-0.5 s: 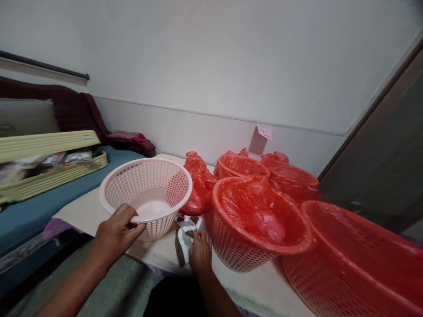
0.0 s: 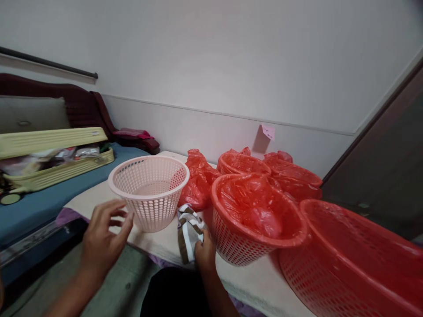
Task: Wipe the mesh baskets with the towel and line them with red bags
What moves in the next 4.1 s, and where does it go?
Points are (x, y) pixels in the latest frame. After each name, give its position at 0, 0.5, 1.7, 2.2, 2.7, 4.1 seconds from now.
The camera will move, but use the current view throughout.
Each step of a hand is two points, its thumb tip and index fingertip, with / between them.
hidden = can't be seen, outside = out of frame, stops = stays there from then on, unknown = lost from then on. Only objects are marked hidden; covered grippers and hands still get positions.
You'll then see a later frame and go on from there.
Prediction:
brown, grey and white striped towel: (189, 231) (186, 236) (178, 237) (179, 239) (180, 249) (181, 244)
left hand: (135, 214)/(129, 203) (168, 242)/(163, 244) (179, 237)/(179, 240) (175, 238)/(178, 237) unknown
right hand: (203, 242)/(198, 229) (198, 248)/(193, 237) unknown

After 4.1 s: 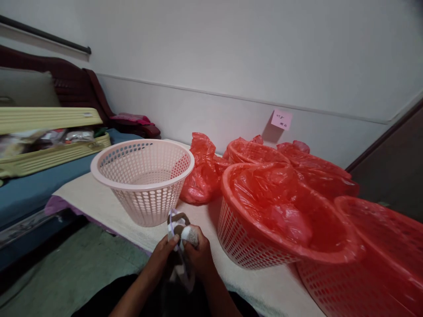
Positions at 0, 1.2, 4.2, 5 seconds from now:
brown, grey and white striped towel: (182, 245) (186, 249) (190, 250) (196, 233)
left hand: (179, 233)/(184, 233) (180, 239)/(185, 239) (161, 224)/(169, 223) (175, 236)/(172, 230)
right hand: (185, 241)/(185, 230) (203, 226)/(201, 221) unknown

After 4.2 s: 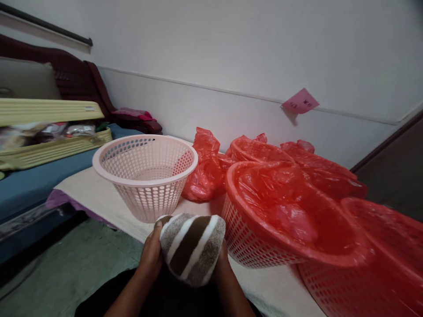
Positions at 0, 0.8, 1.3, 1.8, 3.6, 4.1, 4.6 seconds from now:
brown, grey and white striped towel: (192, 247) (198, 230) (183, 233) (184, 232) (191, 251) (184, 249) (177, 238)
left hand: (163, 220)/(171, 220) (177, 233)/(174, 226) (173, 230)/(175, 222) (168, 234)/(168, 225) (173, 229)/(177, 232) unknown

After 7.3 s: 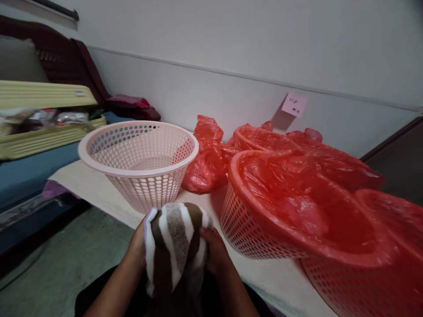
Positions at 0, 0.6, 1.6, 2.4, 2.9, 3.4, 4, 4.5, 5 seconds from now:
brown, grey and white striped towel: (175, 247) (185, 242) (172, 237) (169, 234) (170, 235) (167, 234) (167, 234) (172, 235) (166, 235)
left hand: (161, 209)/(167, 217) (173, 220)/(176, 210) (160, 215)/(159, 211) (155, 212)/(154, 212) (165, 218)/(163, 206) (158, 214)/(158, 209) (157, 214)/(156, 210) (157, 219)/(154, 210) (154, 214)/(153, 209)
right hand: (198, 228)/(194, 224) (205, 218)/(200, 218) (203, 214)/(198, 218) (202, 217)/(204, 211) (192, 225)/(188, 226) (193, 228)/(187, 226) (194, 225)/(192, 227) (207, 214)/(208, 219) (198, 217)/(196, 219)

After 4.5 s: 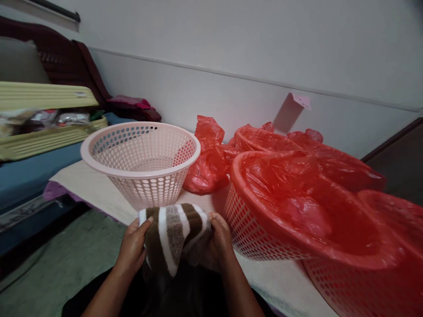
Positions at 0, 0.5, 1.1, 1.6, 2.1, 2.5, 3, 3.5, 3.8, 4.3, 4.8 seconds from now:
brown, grey and white striped towel: (174, 236) (168, 237) (177, 239) (184, 235) (176, 233) (177, 229) (179, 235) (176, 233) (175, 235) (173, 238) (164, 261)
left hand: (159, 220)/(156, 211) (156, 215)/(155, 210) (158, 216)/(159, 210) (170, 225)/(175, 220) (162, 218)/(159, 209) (162, 217)/(156, 206) (169, 226)/(163, 210) (160, 223)/(149, 206) (156, 222)/(143, 206) (157, 224)/(153, 213) (169, 232)/(168, 220)
right hand: (209, 216)/(210, 220) (200, 218)/(198, 220) (207, 217)/(205, 212) (209, 214)/(209, 205) unknown

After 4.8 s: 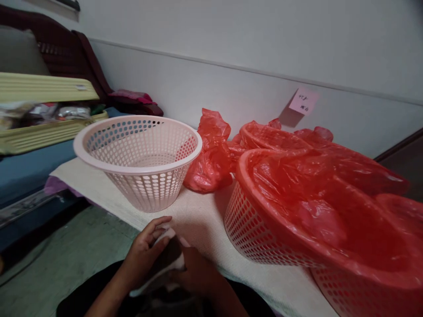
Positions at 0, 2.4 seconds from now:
brown, grey and white striped towel: (164, 262) (183, 248)
left hand: (169, 232)/(168, 219) (176, 245)/(178, 238)
right hand: (164, 282)/(160, 250) (197, 223)/(192, 219)

